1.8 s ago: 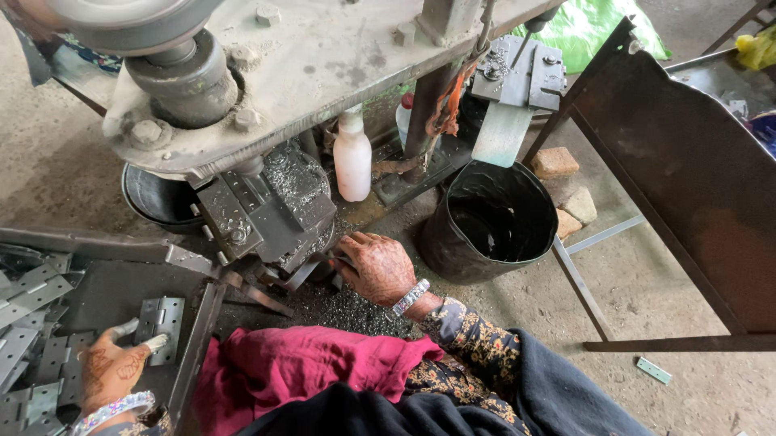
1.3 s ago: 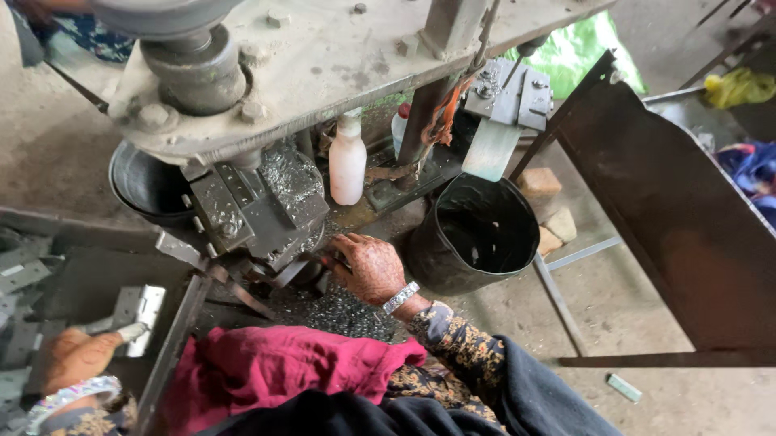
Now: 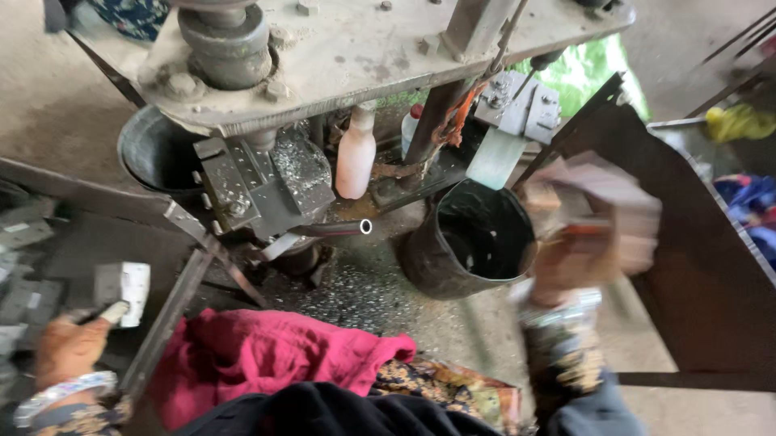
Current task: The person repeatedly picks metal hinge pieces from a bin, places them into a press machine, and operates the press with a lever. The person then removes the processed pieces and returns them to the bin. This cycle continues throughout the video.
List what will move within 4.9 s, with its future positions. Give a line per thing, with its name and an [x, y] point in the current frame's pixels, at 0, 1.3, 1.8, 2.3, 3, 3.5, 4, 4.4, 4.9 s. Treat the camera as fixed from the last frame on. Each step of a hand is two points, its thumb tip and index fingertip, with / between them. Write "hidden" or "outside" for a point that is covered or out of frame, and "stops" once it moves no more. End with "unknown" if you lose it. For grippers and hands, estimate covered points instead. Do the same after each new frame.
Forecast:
metal press lever: [325, 230] [309, 229] [340, 235] [356, 262] [359, 252] [366, 260] [352, 246] [349, 236] [368, 258]
steel butt hinge: [122, 293] [280, 207] [289, 189] [283, 180] [282, 162] [276, 152] [319, 188] [311, 194] [291, 176]
left hand: [116, 313]/[97, 317] [274, 233]/[272, 214] [318, 210]/[286, 194] [299, 200]/[282, 191] [292, 175]/[277, 163] [285, 165]/[273, 151] [326, 203]/[321, 189] [317, 211]/[308, 206] [317, 198]/[310, 196]
right hand: [584, 194]/[591, 169] [330, 225]/[330, 194] [372, 236]/[374, 229] [370, 273]/[387, 268] [375, 265]/[389, 258] [379, 269]/[394, 265] [370, 231]/[372, 208] [361, 244]/[373, 223] [377, 266]/[390, 258]

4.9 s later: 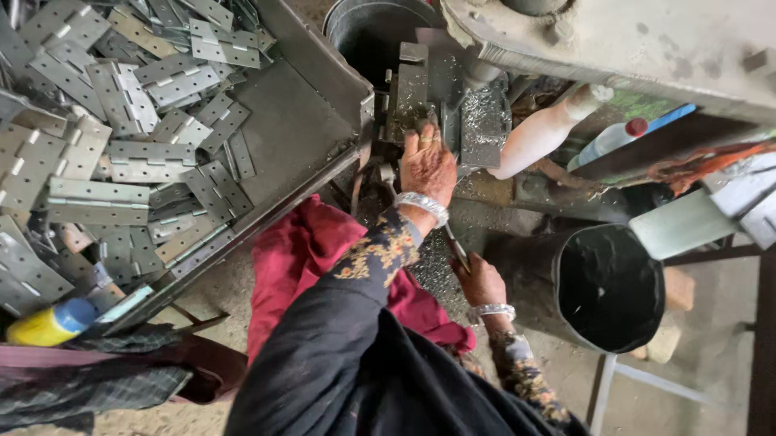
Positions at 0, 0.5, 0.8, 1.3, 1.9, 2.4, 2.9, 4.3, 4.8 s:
metal press lever: [455, 246] [454, 231] [453, 240] [450, 235] [457, 239] [441, 228] [451, 225] [464, 212] [459, 218]
steel butt hinge: [434, 131] [437, 125] [433, 122] [431, 107] hidden hidden hidden hidden hidden
steel butt hinge: [218, 191] [218, 191] [218, 191] [218, 191] [218, 191] [203, 175] [237, 155] [436, 149] [440, 146]
left hand: [444, 164]/[437, 158] [444, 153]/[441, 138] [437, 153]/[438, 138] [438, 139]/[435, 125] [394, 162]/[395, 141] [237, 155]/[232, 155] [259, 148]/[251, 135] [443, 160]/[429, 148] [436, 177]/[429, 170]
right hand: [451, 257]/[466, 258] [460, 251]/[474, 257] [457, 256]/[472, 264] [453, 255]/[469, 261] [467, 252]/[484, 236] [462, 218]/[475, 213] [467, 234]/[478, 221] [479, 216]/[494, 201] [468, 237]/[487, 233]

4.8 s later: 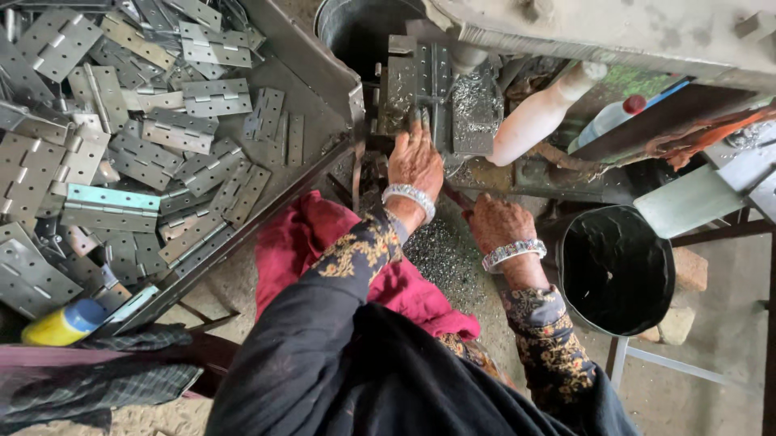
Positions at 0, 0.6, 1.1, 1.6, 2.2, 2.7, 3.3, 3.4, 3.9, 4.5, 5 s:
metal press lever: [457, 196] [461, 203] [453, 210] [452, 222] [452, 211] [453, 198] [451, 198] [451, 200] [473, 205] [468, 209] [460, 222]
steel butt hinge: [433, 124] [439, 115] [436, 107] [433, 87] [433, 82] [436, 132] [432, 155] [435, 157] [482, 158] [440, 143] [437, 115]
left hand: [432, 156]/[425, 150] [440, 163]/[429, 138] [428, 143]/[422, 121] [430, 130]/[429, 107] [431, 118]/[426, 102] [442, 153]/[430, 124] [422, 169]/[425, 151] [430, 160]/[435, 149] [464, 166]/[451, 147] [444, 158]/[441, 150] [436, 138]/[432, 135]
right hand: [467, 215]/[486, 210] [464, 220]/[486, 223] [460, 233]/[476, 237] [458, 235]/[467, 241] [465, 237]/[480, 244] [470, 209]/[489, 198] [460, 205]/[474, 194] [459, 205]/[476, 191] [480, 177]/[489, 172] [478, 193]/[486, 177] [456, 231]/[473, 229]

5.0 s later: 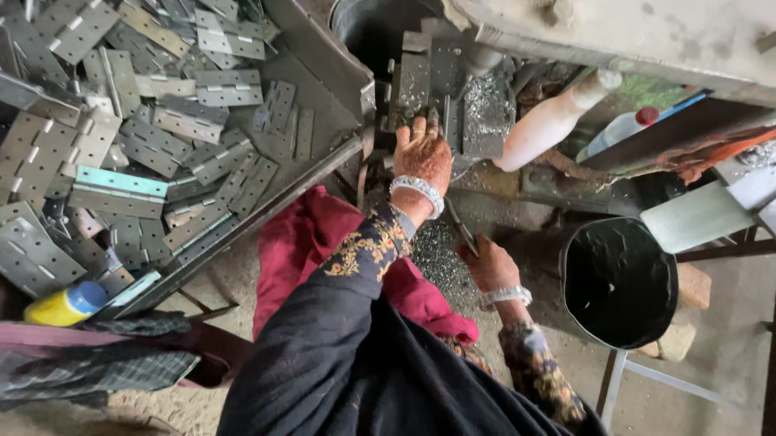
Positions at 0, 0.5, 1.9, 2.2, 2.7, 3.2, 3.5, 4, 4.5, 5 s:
metal press lever: [462, 230] [453, 226] [474, 230] [487, 203] [487, 203] [472, 179] [469, 215] [459, 227] [458, 218] [452, 238]
steel butt hinge: [250, 184] [250, 184] [250, 184] [230, 189] [283, 170] [437, 128] [449, 133] [440, 117] [443, 97] [441, 90]
left hand: [441, 146]/[438, 143] [439, 146]/[434, 149] [319, 171]/[322, 164] [252, 182]/[233, 153] [297, 177]/[278, 160] [442, 143]/[448, 135] [441, 170]/[441, 154] [445, 144]/[439, 144] [441, 132]/[438, 121] [440, 115]/[435, 99]
right hand: [458, 238]/[475, 238] [455, 240]/[473, 246] [491, 221]/[501, 209] [424, 180]/[432, 169] [324, 204]/[327, 180] [496, 176]/[508, 164] [476, 237]/[492, 230] [466, 247]/[483, 245] [467, 248]/[484, 250] [461, 246]/[477, 255]

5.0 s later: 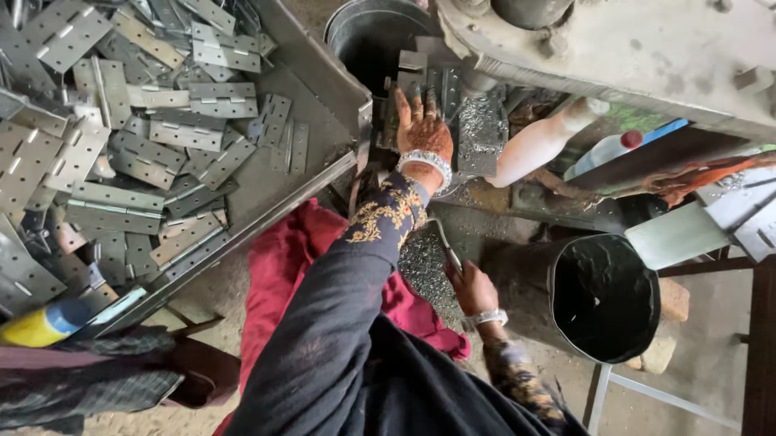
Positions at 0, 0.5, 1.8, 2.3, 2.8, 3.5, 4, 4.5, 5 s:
metal press lever: [446, 246] [458, 221] [460, 214] [453, 231] [455, 224] [464, 234] [466, 225] [459, 225] [454, 230]
steel butt hinge: [441, 99] [430, 169] [442, 122] [445, 110] [441, 98] hidden hidden hidden hidden
steel butt hinge: [221, 160] [221, 160] [221, 160] [221, 160] [221, 160] [218, 172] [232, 127] [450, 140] [445, 126]
left hand: [439, 124]/[434, 108] [434, 181]/[440, 170] [453, 140]/[439, 117] [446, 137]/[444, 119] [441, 129]/[439, 107] [251, 168]/[224, 150] [249, 125]/[247, 127] [454, 157]/[445, 144] [442, 154]/[435, 144]
right hand: [454, 254]/[469, 263] [475, 209]/[506, 190] [468, 223]/[488, 216] [471, 243]/[479, 245] [474, 235]/[481, 245] [490, 250]/[493, 237] [474, 234]/[489, 233] [467, 232]/[479, 227] [464, 242]/[473, 244]

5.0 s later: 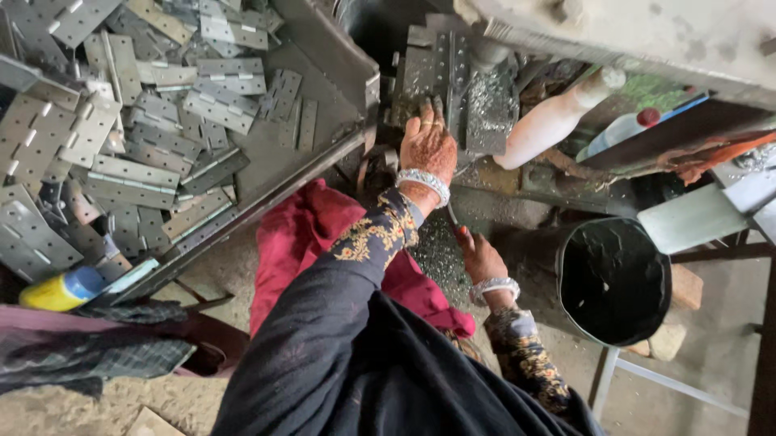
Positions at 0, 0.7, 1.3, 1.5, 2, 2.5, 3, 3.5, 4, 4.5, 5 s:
metal press lever: [455, 222] [456, 223] [453, 214] [459, 219] [463, 214] [479, 219] [469, 220] [461, 228] [464, 234] [456, 220] [459, 222]
steel butt hinge: [445, 115] [448, 94] [435, 140] [439, 162] [443, 135] [449, 123] [445, 93] [440, 82] hidden hidden hidden
left hand: [443, 144]/[436, 135] [449, 117]/[446, 97] [441, 152]/[437, 114] [446, 163]/[449, 149] [445, 159]/[439, 158] [445, 143]/[442, 145] [449, 131]/[444, 130] [456, 121]/[449, 111] [305, 119]/[283, 111] [235, 117]/[237, 102] [220, 136]/[213, 120]
right hand: [465, 233]/[475, 236] [468, 234]/[477, 233] [472, 220]/[485, 217] [475, 214]/[488, 215] [484, 229]/[480, 210] [476, 233]/[480, 234] [478, 228]/[487, 235] [470, 234]/[479, 245] [482, 250]/[483, 231] [470, 228]/[480, 234] [473, 227]/[480, 232]

